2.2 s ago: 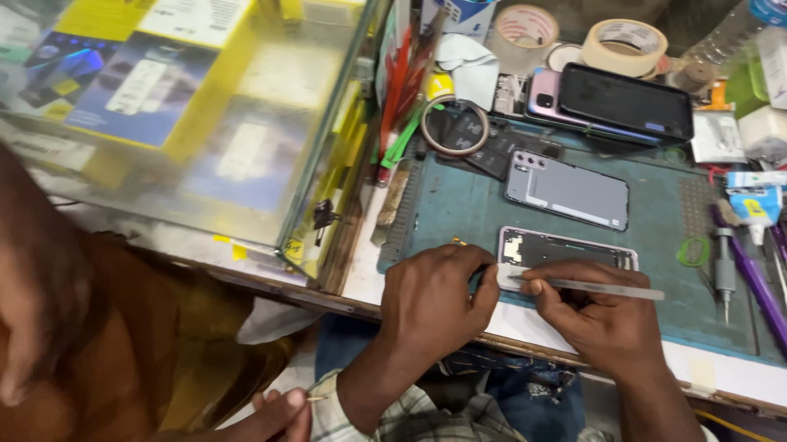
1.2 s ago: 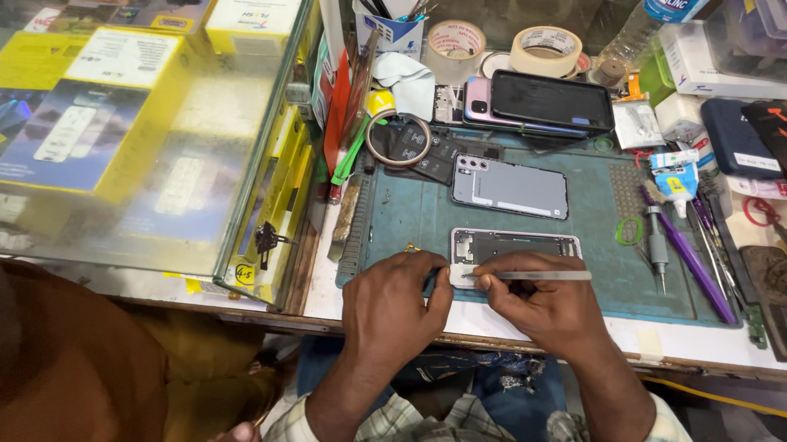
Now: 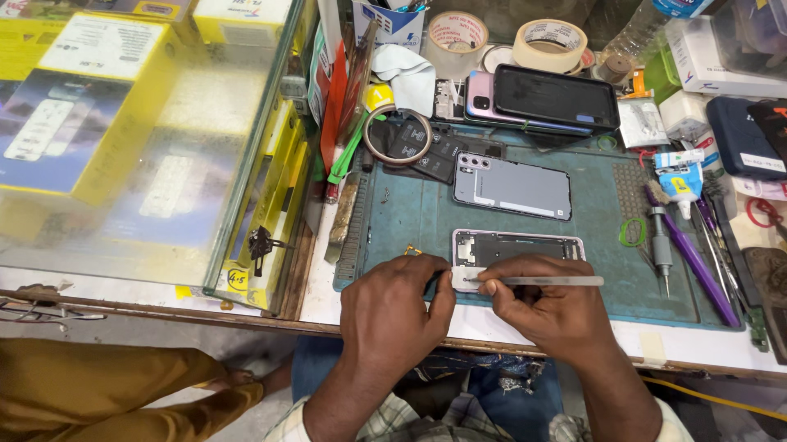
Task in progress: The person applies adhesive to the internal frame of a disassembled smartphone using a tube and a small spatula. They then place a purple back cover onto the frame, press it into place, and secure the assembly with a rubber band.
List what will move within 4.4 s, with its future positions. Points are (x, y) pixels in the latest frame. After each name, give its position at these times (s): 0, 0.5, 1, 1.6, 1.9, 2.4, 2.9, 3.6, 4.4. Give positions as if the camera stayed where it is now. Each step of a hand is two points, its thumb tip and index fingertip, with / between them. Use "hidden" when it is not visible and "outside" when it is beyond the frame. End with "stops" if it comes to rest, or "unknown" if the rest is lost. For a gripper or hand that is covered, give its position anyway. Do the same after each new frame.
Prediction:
grey pen: (537, 281) (537, 282) (535, 280) (564, 280) stops
right hand: (490, 288)/(489, 276) (490, 289)/(488, 276) (490, 289)/(489, 277) (515, 286)/(511, 274) stops

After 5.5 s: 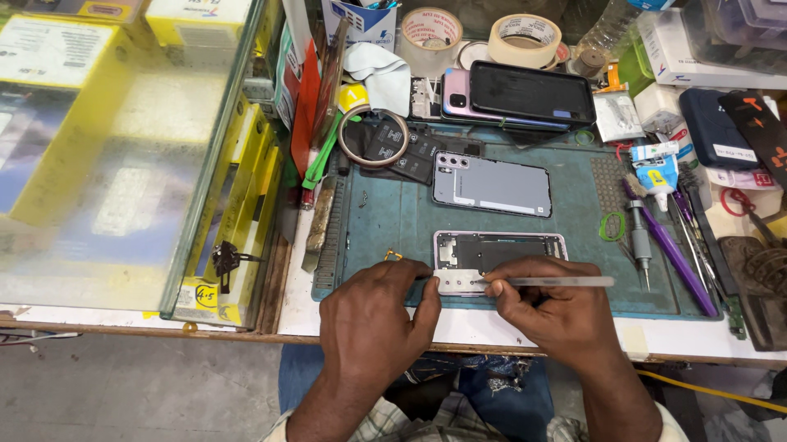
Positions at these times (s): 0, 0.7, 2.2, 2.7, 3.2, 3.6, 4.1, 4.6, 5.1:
grey pen: (546, 281) (546, 283) (530, 296) (530, 296) (530, 296) (531, 297) (613, 340) (455, 364) (457, 368)
left hand: (432, 281)/(420, 276) (429, 282)/(419, 278) (399, 302)/(417, 274) (398, 303)/(418, 273) (396, 305)/(418, 275) (375, 297)/(408, 260) (388, 283)/(391, 268) (389, 279)/(392, 283) (406, 299)/(406, 312)
right hand: (496, 289)/(495, 278) (495, 291)/(495, 280) (486, 301)/(483, 288) (485, 303)/(482, 287) (485, 302)/(482, 286) (487, 302)/(483, 287) (557, 300)/(557, 284) (432, 361)/(438, 341) (425, 364)/(440, 353)

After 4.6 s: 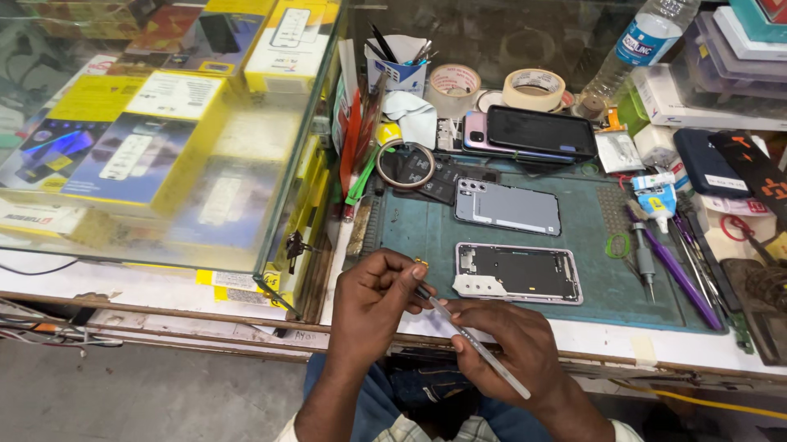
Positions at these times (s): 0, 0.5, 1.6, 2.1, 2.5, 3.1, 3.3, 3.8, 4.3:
grey pen: (475, 344) (476, 346) (415, 49) hidden hidden hidden hidden hidden hidden
left hand: (418, 268)/(420, 274) (432, 287)/(432, 300) (438, 271)/(432, 265) (444, 277)/(435, 278) (454, 284)/(438, 287) (456, 290)/(447, 290) (454, 291)/(447, 290) (457, 292)/(449, 291) (463, 293)/(451, 292)
right hand: (454, 337)/(460, 320) (448, 340)/(461, 326) (460, 16)/(467, 10) (524, 289)/(526, 279) (511, 300)/(521, 273) (505, 319)/(507, 255) (513, 323)/(517, 241) (517, 312)/(518, 247) (514, 311)/(516, 250)

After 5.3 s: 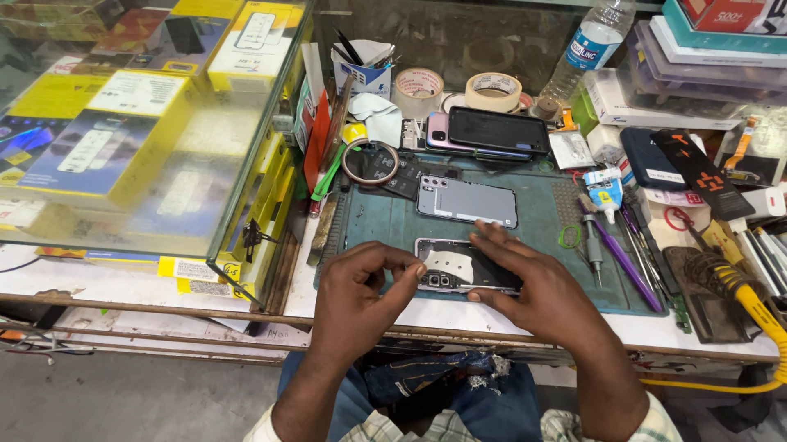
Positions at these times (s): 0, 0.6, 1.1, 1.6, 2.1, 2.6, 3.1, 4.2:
piece of white masking tape: (448, 265) (431, 288) (390, 330) (379, 321) (381, 321) (428, 266) (357, 233) (357, 233)
left hand: (418, 271)/(414, 267) (403, 311)/(397, 303) (360, 318)/(356, 312) (349, 302)/(346, 296) (350, 301)/(350, 294) (351, 295)/(353, 275) (376, 316)/(374, 312) (374, 317)/(373, 309)
right hand: (471, 301)/(473, 237) (455, 292)/(462, 277) (417, 342)/(426, 339) (423, 339)/(413, 334) (424, 344)/(414, 330) (450, 268)/(458, 264) (376, 228)/(392, 216) (425, 151)/(432, 135)

